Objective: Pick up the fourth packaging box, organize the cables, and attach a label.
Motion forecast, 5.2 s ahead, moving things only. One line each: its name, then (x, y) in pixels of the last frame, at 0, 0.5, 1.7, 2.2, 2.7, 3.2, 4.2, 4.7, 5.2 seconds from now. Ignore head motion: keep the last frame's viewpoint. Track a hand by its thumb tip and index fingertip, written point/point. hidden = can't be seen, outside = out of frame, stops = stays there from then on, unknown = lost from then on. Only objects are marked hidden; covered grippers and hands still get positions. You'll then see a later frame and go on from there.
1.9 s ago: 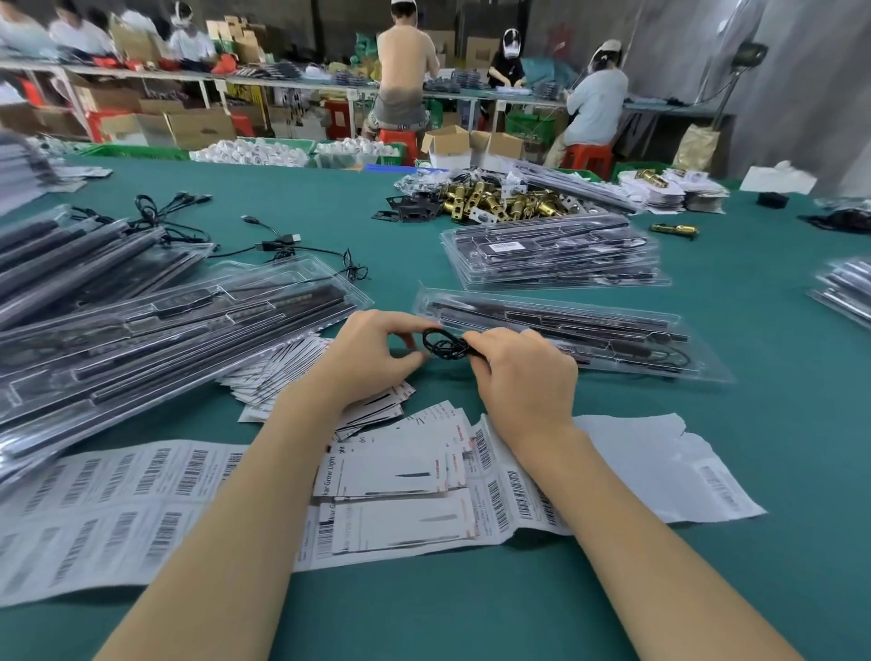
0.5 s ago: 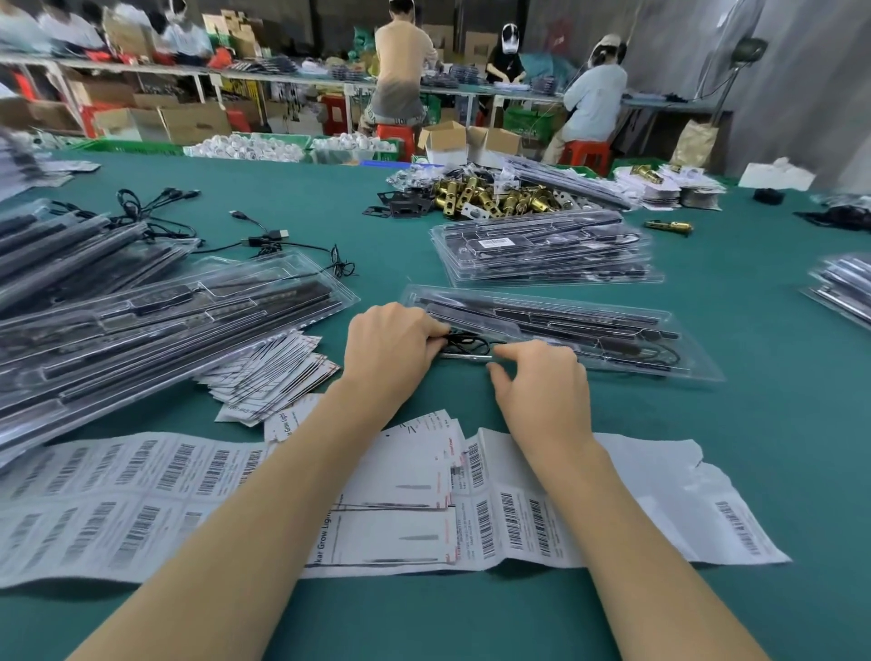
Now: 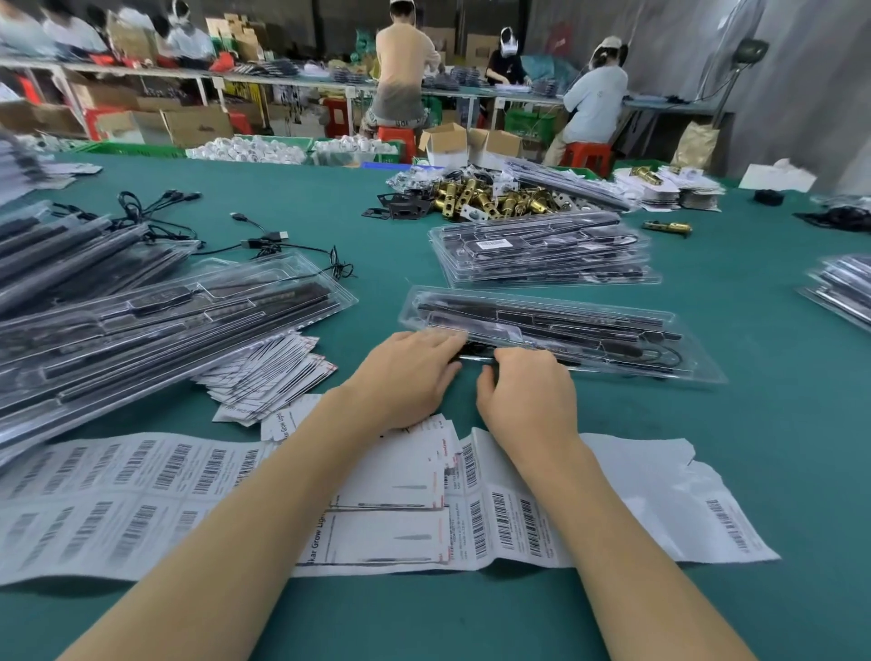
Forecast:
white product card: (389, 481) (389, 481) (389, 481) (389, 481) (402, 462) (443, 418) (464, 357) (460, 352) (454, 348)
left hand: (459, 356)/(465, 334) (463, 345)/(487, 335) (448, 356)/(479, 347) (461, 357)/(479, 351) (462, 358)/(480, 362) (459, 357)/(482, 360) (450, 363)/(458, 364) (493, 370)/(493, 362) (481, 366)/(477, 383)
right hand: (492, 356)/(499, 377) (478, 374)/(482, 346) (475, 369)/(472, 335) (424, 469)/(438, 454) (432, 432)/(443, 427) (487, 372)/(464, 374) (518, 361)/(515, 365) (511, 365)/(503, 362) (497, 359)/(485, 357)

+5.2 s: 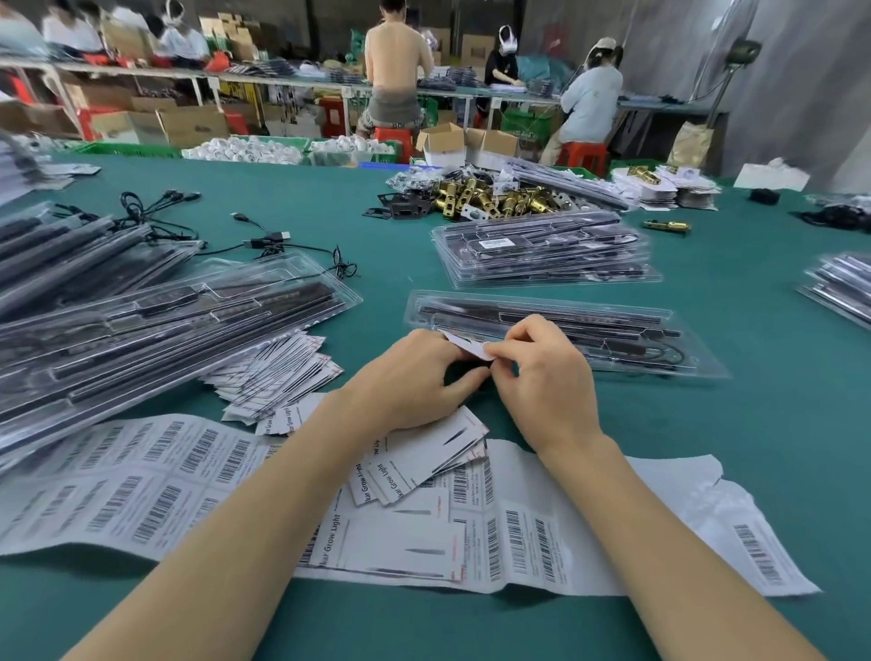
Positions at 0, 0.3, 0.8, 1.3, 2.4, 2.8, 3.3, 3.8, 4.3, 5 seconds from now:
clear blister pack with black grow light: (569, 328) (569, 328) (569, 328) (569, 328) (562, 332) (562, 331) (557, 329) (561, 329) (544, 318) (533, 302)
white product card: (465, 345) (466, 346) (465, 342) (477, 340) (479, 340) (481, 340) (475, 340) (458, 344) (459, 351) (440, 341)
left hand: (487, 363)/(483, 380) (465, 342)/(426, 377) (467, 352)/(453, 378) (462, 358)/(461, 374) (434, 350)/(425, 330) (433, 355)/(423, 336) (433, 359)/(423, 337) (439, 359)/(426, 344) (434, 338)/(418, 348) (399, 341)/(397, 322)
right hand: (503, 357)/(490, 354) (503, 359)/(491, 354) (495, 350)/(490, 357) (472, 385)/(474, 333) (458, 390)/(452, 330) (455, 380)/(459, 349) (440, 386)/(442, 371) (460, 348)/(458, 342) (465, 360)/(454, 344) (438, 357)/(439, 344)

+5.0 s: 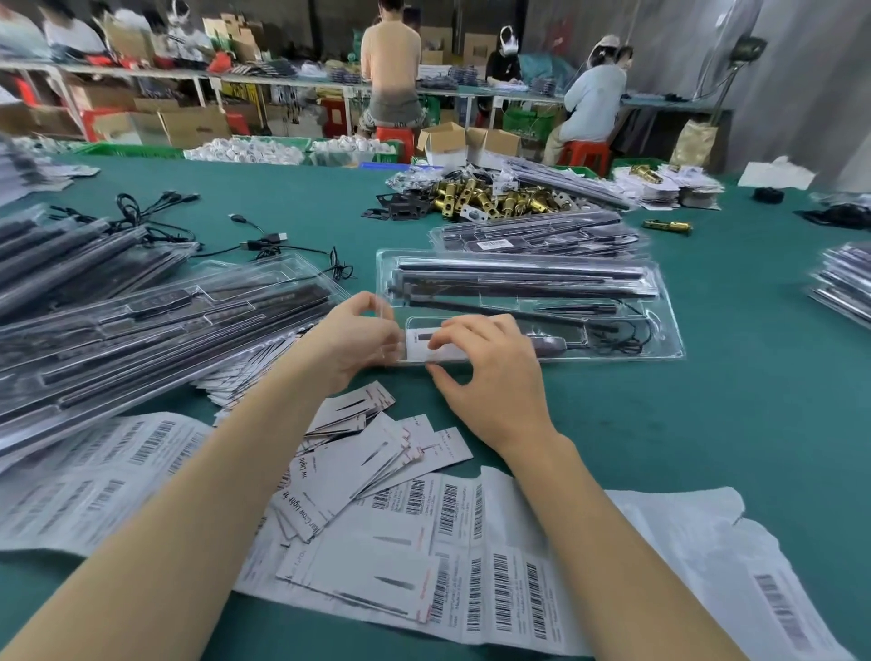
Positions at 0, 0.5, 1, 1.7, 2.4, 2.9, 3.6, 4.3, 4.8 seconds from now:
clear blister pack with black grow light: (528, 305) (525, 305) (504, 317) (497, 329) (492, 317) (481, 316) (538, 148) (523, 292) (494, 323)
coiled black cable: hidden hidden hidden hidden hidden hidden hidden (457, 309) (449, 336)
white product card: (435, 343) (435, 347) (433, 335) (406, 333) (402, 326) (401, 321) hidden hidden hidden
left hand: (395, 344)/(392, 324) (378, 341)/(381, 323) (375, 335)/(376, 324) (353, 326)/(353, 323) (371, 311)/(363, 307) (361, 299)/(359, 303) (400, 281)/(396, 310) (384, 266)/(376, 277) (412, 335)/(385, 309)
right hand: (433, 361)/(434, 347) (453, 346)/(450, 341) (508, 355)/(510, 325) (503, 353)/(496, 335) (460, 348)/(460, 342) (467, 345)/(468, 318) (588, 164)/(599, 150) (552, 289)/(555, 295) (526, 326)/(528, 338)

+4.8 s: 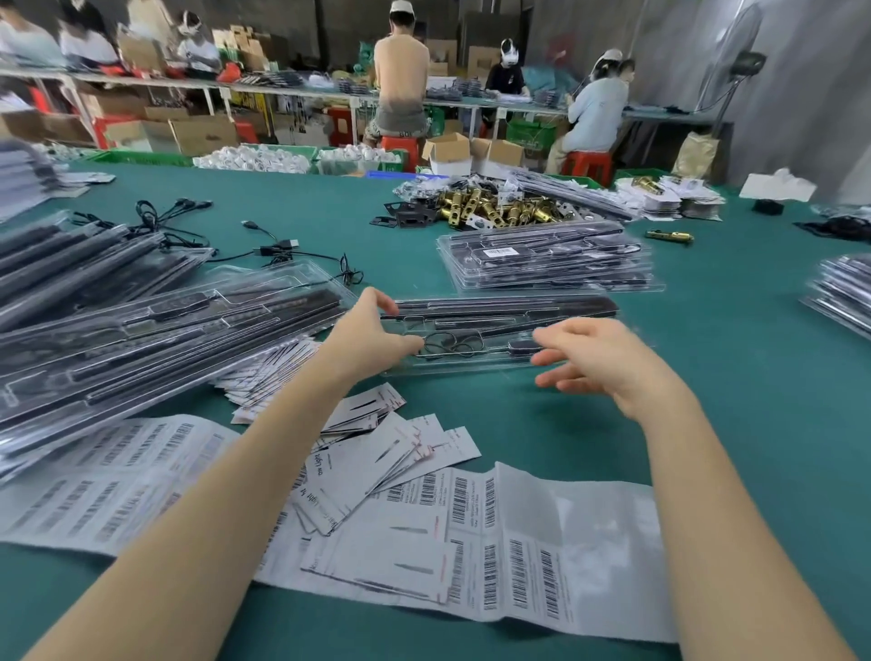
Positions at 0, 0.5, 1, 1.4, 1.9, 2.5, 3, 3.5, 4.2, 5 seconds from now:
long sheet of barcode stickers: (381, 532) (381, 532) (338, 532) (329, 518) (321, 520) (329, 523) (333, 527) (333, 527) (351, 525) (353, 516)
small barcode sticker: hidden hidden hidden hidden hidden (508, 372) (506, 367) (504, 361) (535, 313) (442, 315)
left hand: (420, 339)/(395, 314) (531, 446)/(517, 447) (506, 372)/(497, 368) (486, 339)/(464, 345) (470, 333)/(457, 336) (479, 355)/(481, 336) (479, 339)/(487, 333) (477, 333)/(490, 339) (531, 380)/(511, 362) (433, 336)/(408, 298)
right hand: (532, 332)/(534, 343) (505, 375)/(496, 388) (495, 331)/(499, 330) (497, 391)/(489, 365) (490, 373)/(486, 349) (500, 357)/(494, 341) (496, 356)/(492, 336) (488, 340)/(489, 331) (539, 290)/(547, 282) (456, 305)/(457, 305)

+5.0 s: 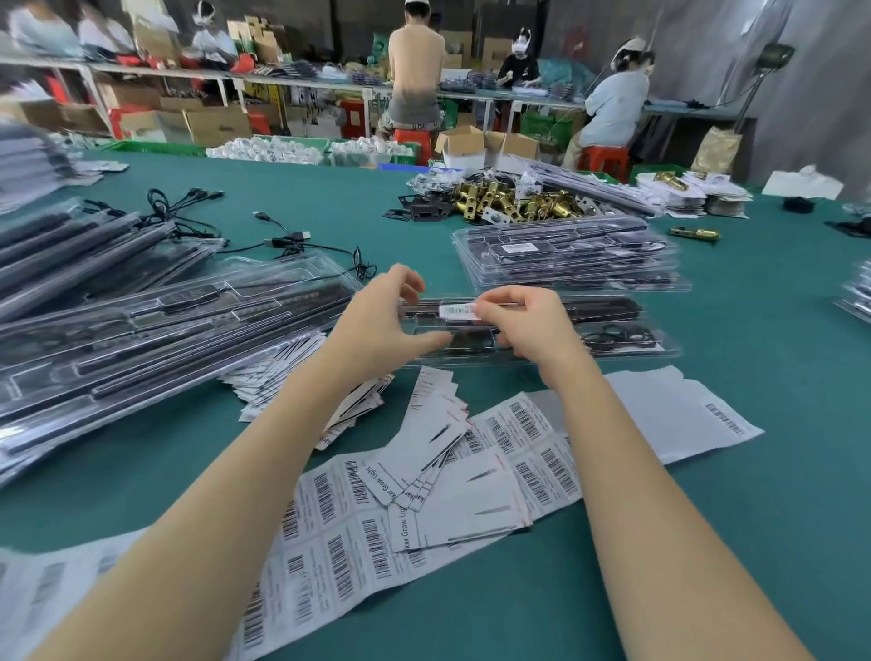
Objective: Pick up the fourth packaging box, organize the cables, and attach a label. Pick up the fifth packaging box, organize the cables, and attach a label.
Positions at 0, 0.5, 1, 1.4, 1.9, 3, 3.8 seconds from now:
clear blister pack with black grow light: (544, 327) (544, 327) (544, 327) (544, 327) (551, 320) (562, 269) (576, 224)
small barcode sticker: (459, 312) (448, 331) (452, 336) (444, 338) (454, 337) (458, 276) (518, 229)
left hand: (450, 334)/(424, 294) (447, 353)/(433, 320) (447, 356)/(444, 347) (445, 348)/(431, 345) (418, 304)/(391, 331) (435, 272)/(433, 275) (498, 221)/(487, 225)
right hand: (474, 301)/(475, 302) (460, 318)/(460, 317) (462, 320)/(463, 315) (458, 330)/(457, 331) (479, 329)/(477, 334) (520, 253)/(509, 313) (522, 295)/(507, 308)

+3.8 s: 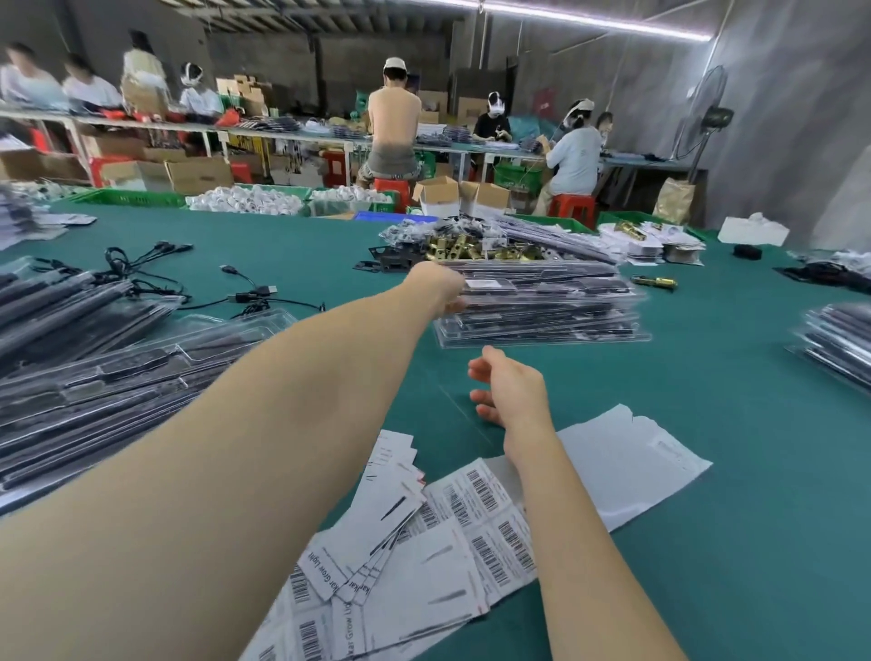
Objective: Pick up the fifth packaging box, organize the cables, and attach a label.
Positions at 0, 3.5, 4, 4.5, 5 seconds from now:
clear blister pack with grow light and loose cable: (136, 395) (130, 415) (196, 352) (327, 365) (376, 332)
right hand: (486, 353)/(470, 366) (297, 363)/(272, 349) (310, 325)/(312, 332) (448, 347)/(445, 346) (486, 335)/(486, 341)

